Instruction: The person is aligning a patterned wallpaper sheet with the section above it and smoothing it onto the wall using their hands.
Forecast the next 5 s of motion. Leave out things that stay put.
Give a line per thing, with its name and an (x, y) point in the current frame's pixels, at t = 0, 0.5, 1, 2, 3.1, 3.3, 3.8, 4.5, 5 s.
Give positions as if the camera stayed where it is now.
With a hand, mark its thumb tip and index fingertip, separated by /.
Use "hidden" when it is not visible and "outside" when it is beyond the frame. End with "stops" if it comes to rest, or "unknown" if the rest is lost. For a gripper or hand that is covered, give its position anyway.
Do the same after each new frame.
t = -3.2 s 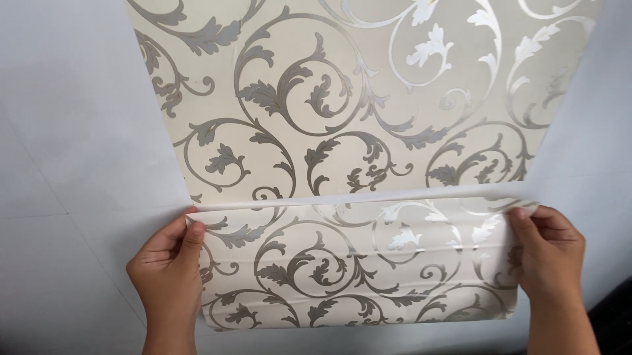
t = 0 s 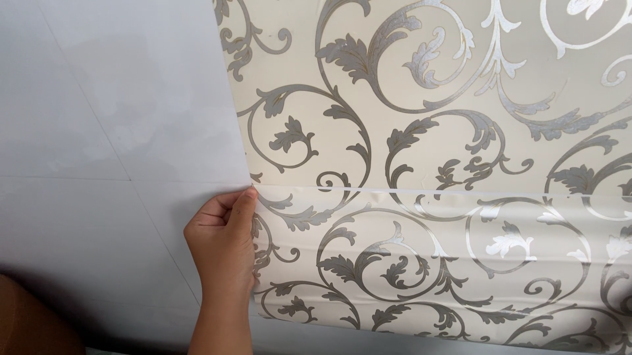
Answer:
short cream wallpaper sheet with silver scrolls: (442, 268) (445, 267) (441, 267) (421, 264) (447, 281) (457, 283) (449, 273) stops
left hand: (250, 192)/(255, 199) (254, 189)/(259, 204) (255, 186)/(255, 213) (222, 191)/(224, 203) (247, 191)/(253, 208) stops

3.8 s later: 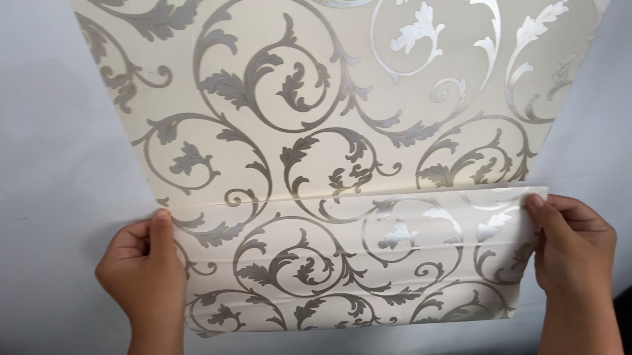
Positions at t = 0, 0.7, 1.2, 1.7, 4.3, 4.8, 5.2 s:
short cream wallpaper sheet with silver scrolls: (354, 266) (354, 264) (353, 266) (350, 264) (345, 256) stops
right hand: (533, 199)/(542, 199) (520, 190)/(525, 194) (517, 190)/(526, 195) (516, 189)/(524, 195) (512, 191)/(514, 198) (510, 190)/(506, 200) (517, 188)/(510, 200)

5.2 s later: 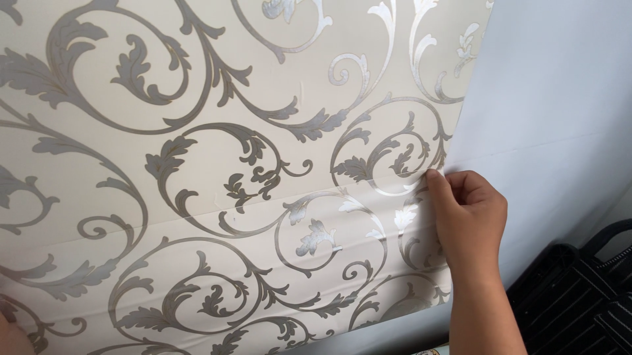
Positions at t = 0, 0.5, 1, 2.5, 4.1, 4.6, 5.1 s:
short cream wallpaper sheet with silver scrolls: (267, 274) (271, 280) (271, 286) (283, 283) (278, 281) stops
right hand: (438, 177)/(433, 189) (442, 172)/(447, 188) (450, 173)/(454, 181) (460, 171)/(461, 182) unknown

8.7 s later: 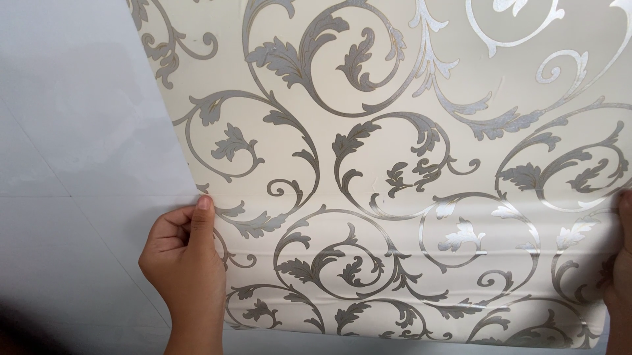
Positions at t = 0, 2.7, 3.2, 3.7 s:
left hand: (204, 200)/(210, 213) (210, 200)/(212, 212) (211, 199)/(214, 215) (216, 197)/(217, 212)

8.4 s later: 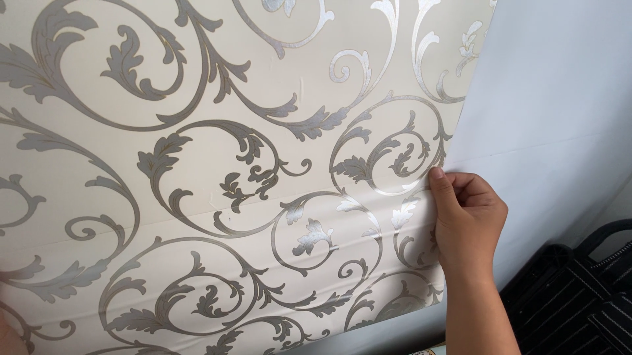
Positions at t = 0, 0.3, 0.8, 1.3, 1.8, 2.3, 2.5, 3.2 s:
short cream wallpaper sheet with silver scrolls: (263, 276) (269, 274) (255, 283) (256, 293) (258, 295) (253, 300) (253, 300) (249, 305)
right hand: (438, 169)/(435, 185) (438, 167)/(435, 188) (443, 168)/(450, 198) (455, 167)/(461, 189) unknown

